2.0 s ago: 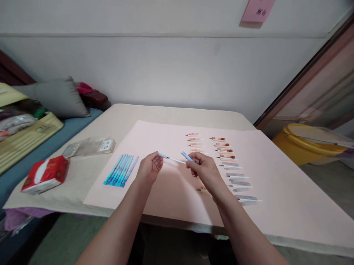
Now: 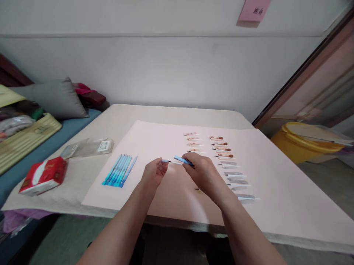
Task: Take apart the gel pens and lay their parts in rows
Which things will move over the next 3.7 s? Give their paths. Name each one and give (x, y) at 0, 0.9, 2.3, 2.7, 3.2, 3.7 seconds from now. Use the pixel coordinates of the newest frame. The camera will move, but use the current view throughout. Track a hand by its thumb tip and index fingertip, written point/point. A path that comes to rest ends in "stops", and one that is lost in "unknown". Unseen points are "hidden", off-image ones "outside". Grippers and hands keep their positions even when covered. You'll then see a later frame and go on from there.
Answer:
light blue pen front barrel: (165, 160) (164, 161) (177, 165) (176, 165) (177, 166) (176, 162)
blue patterned pen rear barrel: (184, 160) (189, 159) (178, 160) (177, 161) (179, 165) (178, 158)
left hand: (163, 158)/(162, 159) (163, 157)/(162, 158) (179, 163)/(178, 163) (179, 164)/(176, 161) (179, 162)/(178, 163) (172, 157)/(172, 158)
right hand: (188, 164)/(182, 163) (193, 163)/(187, 163) (182, 165)/(177, 170) (182, 165)/(179, 167) (182, 164)/(181, 169) (185, 159)/(184, 158)

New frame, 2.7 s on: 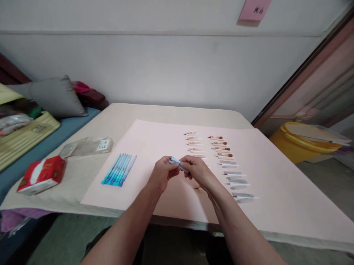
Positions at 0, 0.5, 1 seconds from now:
left hand: (179, 163)/(175, 160) (178, 161)/(177, 162) (172, 156)/(171, 157)
right hand: (181, 164)/(179, 166) (181, 164)/(180, 168) (184, 158)/(184, 158)

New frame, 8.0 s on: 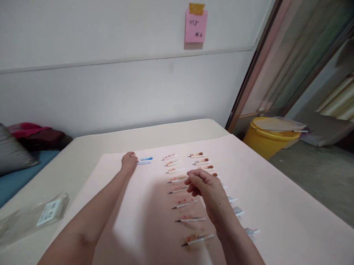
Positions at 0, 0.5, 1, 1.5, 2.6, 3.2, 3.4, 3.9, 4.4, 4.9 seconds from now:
light blue pen front barrel: hidden (92, 231) (83, 242) (109, 217) (118, 228) (118, 231) (122, 226) (122, 226) (119, 230) (88, 223)
blue patterned pen rear barrel: hidden hidden outside (110, 249) outside hidden hidden hidden hidden hidden
left hand: (137, 158)/(135, 153) (97, 173)/(96, 168) (72, 243)/(76, 244) (112, 226)/(109, 229) (113, 230)/(120, 221) (116, 230)/(120, 228) (114, 231)/(122, 219) (115, 228)/(118, 221) (115, 226)/(121, 219) (93, 216)/(92, 217)
right hand: (190, 174)/(188, 177) (189, 176)/(187, 179) (159, 207)/(160, 207) (140, 232)/(140, 234) (128, 244)/(125, 260) (128, 248)/(132, 262) (131, 243)/(135, 258) (133, 241)/(139, 257) (132, 244)/(132, 251) (138, 240)/(137, 248)

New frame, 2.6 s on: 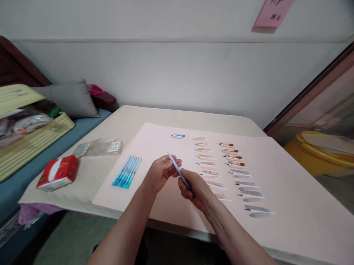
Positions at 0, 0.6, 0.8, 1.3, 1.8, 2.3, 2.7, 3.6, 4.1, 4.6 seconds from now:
light blue pen front barrel: (173, 161) (172, 163) (175, 162) (174, 162) (173, 163) (152, 154) (164, 158) (161, 158) (166, 167) (162, 163)
white gel pen refill: hidden hidden hidden hidden hidden (176, 165) (178, 163) (175, 168) (176, 173) (178, 168)
left hand: (173, 160)/(175, 158) (175, 160)/(174, 162) (174, 160)/(176, 158) (173, 160)/(172, 158) (173, 159)/(174, 158) (154, 152)/(152, 153) (163, 155)/(164, 156) (162, 154)/(162, 156) (166, 162)/(167, 164) (160, 159)/(161, 160)
right hand: (182, 171)/(177, 178) (179, 174)/(180, 182) (181, 172)/(182, 181) (182, 172)/(184, 182) (182, 173)/(180, 177) (186, 172)/(183, 178) (187, 170)/(184, 175) (186, 175)/(182, 179) (191, 180)/(187, 181) (191, 174)/(191, 178)

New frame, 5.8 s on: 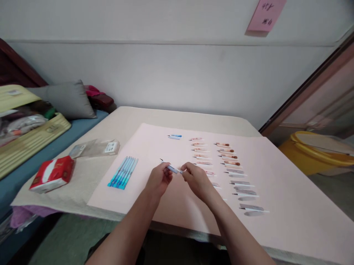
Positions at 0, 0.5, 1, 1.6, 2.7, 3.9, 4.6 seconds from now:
light blue pen front barrel: (171, 169) (176, 170) (158, 161) (173, 173) (156, 161) (155, 162) (159, 163)
blue patterned pen rear barrel: (183, 172) (190, 173) (199, 169) (177, 164) (155, 153) (154, 153) (163, 154)
white gel pen refill: (169, 166) (173, 166) (155, 160) (169, 169) (152, 158) (151, 158) (154, 159)
left hand: (170, 163)/(168, 165) (174, 164)/(172, 165) (157, 157)/(154, 158) (171, 168)/(171, 168) (154, 156)/(155, 157) stops
right hand: (186, 172)/(182, 173) (188, 168)/(185, 164) (197, 162)/(194, 158) (176, 159)/(180, 155) (174, 147)/(175, 148) (157, 145)/(153, 144) (161, 154)/(161, 154)

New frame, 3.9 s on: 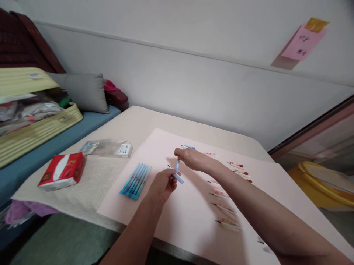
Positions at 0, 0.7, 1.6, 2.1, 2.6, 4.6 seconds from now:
light blue pen front barrel: (178, 177) (182, 179) (187, 186) (195, 189) (196, 189) hidden
blue patterned pen rear barrel: (178, 166) (187, 169) (199, 189) (197, 186) (199, 186) hidden
white gel pen refill: (174, 172) (177, 173) (184, 180) (192, 183) (194, 184) hidden
left hand: (177, 171)/(177, 172) (179, 171)/(179, 171) (188, 178)/(185, 179) (197, 184)/(195, 184) (195, 183)/(192, 183) unknown
right hand: (181, 159)/(177, 157) (186, 169)/(183, 169) (199, 190)/(195, 187) (199, 189)/(192, 186) (201, 193)/(195, 190) (235, 178)/(228, 176)

